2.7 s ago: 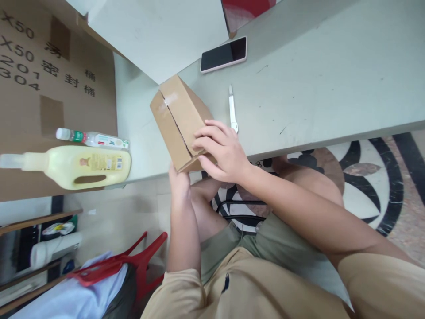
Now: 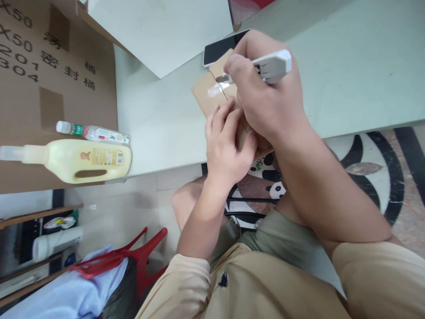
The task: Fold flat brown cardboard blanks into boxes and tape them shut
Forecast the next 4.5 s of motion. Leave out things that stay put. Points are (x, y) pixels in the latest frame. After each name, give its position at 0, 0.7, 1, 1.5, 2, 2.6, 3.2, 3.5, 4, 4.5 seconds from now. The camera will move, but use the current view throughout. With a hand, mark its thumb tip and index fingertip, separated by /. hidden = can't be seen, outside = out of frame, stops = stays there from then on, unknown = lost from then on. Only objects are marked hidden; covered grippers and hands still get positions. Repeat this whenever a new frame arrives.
small brown cardboard box: (226, 102) (226, 102) (227, 104) (231, 106) (230, 113) (213, 135) (196, 133) (192, 131) stops
white utility knife: (259, 69) (256, 72) (260, 70) (275, 62) (359, 14) (266, 82) (275, 84) stops
left hand: (252, 129)/(251, 110) (254, 132)/(249, 105) (254, 135)/(238, 97) (257, 133)/(236, 93) (232, 136)/(211, 101) (184, 157)/(180, 154) (161, 154)/(163, 155) (160, 150)/(163, 149) (155, 163)/(164, 145) (150, 168)/(165, 147)
right hand: (234, 60)/(251, 78) (231, 65)/(245, 80) (235, 59)/(243, 83) (249, 50)/(257, 89) outside/(303, 15) (244, 101)/(251, 79) (228, 116)/(222, 110) (222, 137)/(217, 123) (221, 138)/(216, 118) (217, 134)/(217, 122)

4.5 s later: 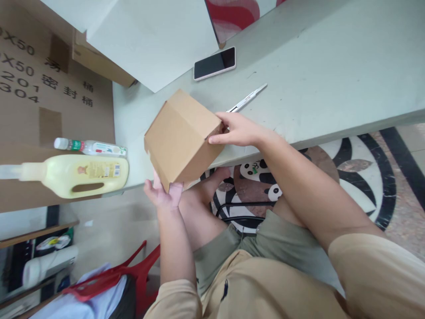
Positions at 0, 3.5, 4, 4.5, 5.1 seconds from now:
small brown cardboard box: (184, 139) (196, 122) (227, 89) (206, 104) (177, 98)
left hand: (146, 178)/(160, 157) (165, 159)/(159, 146) (187, 143)/(183, 134) (170, 138)/(174, 133) (159, 137)/(159, 131)
right hand: (208, 142)/(208, 131) (230, 87)/(226, 95) (282, 47)/(242, 85) (245, 98)/(249, 101) (241, 113)/(243, 104)

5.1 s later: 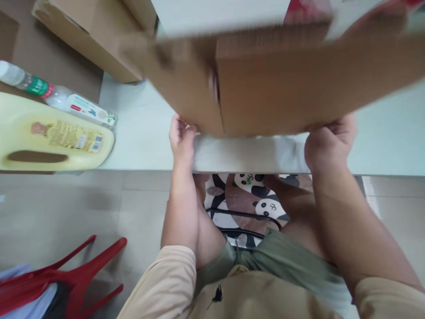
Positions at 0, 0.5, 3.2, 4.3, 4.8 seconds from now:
small brown cardboard box: (259, 82) (254, 131) outside hidden hidden
left hand: (192, 120)/(188, 112) (182, 117)/(196, 115) (162, 112)/(176, 116) (147, 117)/(163, 116) (146, 118)/(158, 116)

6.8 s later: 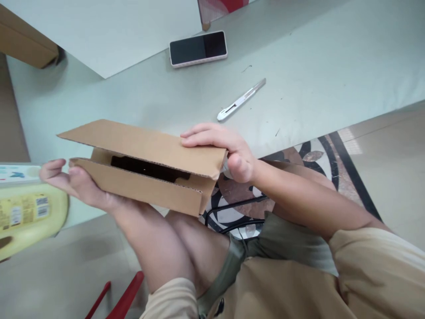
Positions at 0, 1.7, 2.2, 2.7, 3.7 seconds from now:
small brown cardboard box: (149, 167) (145, 143) (94, 81) (159, 107) (148, 117)
left hand: (64, 164)/(65, 165) (75, 157)/(82, 139) unknown
right hand: (228, 165)/(181, 151) (215, 133)/(197, 129) (181, 171)/(162, 133) (192, 153)/(176, 126) (227, 126)/(229, 115)

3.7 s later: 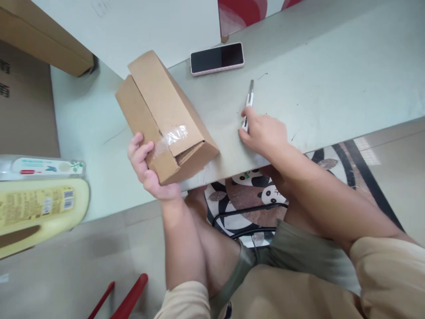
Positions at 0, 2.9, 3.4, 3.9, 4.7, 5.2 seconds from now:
small brown cardboard box: (166, 120) hidden hidden (165, 120) (156, 122) (170, 114)
white utility knife: (248, 106) hidden hidden hidden (239, 110) (235, 106)
right hand: (242, 130)/(244, 119) (177, 245)/(189, 224) (181, 224)/(193, 218) (220, 236)/(236, 232) (249, 105)/(249, 106) (237, 127)/(231, 125)

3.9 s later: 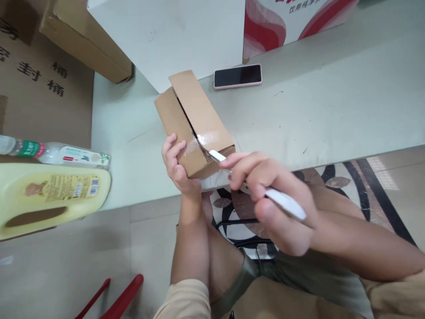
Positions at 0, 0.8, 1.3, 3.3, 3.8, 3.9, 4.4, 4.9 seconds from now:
small brown cardboard box: (194, 124) (185, 126) (195, 119) (221, 141) (195, 140) (197, 141) (209, 146) (207, 131)
left hand: (176, 166)/(187, 143) (160, 172)/(167, 153) (149, 157)/(161, 147) unknown
right hand: (252, 212)/(261, 214) (266, 117)/(265, 118) (253, 136)/(247, 133) (295, 97)/(282, 123) (250, 131)/(253, 136) (253, 132)/(252, 132) (254, 140)/(260, 143) (248, 145)/(247, 143)

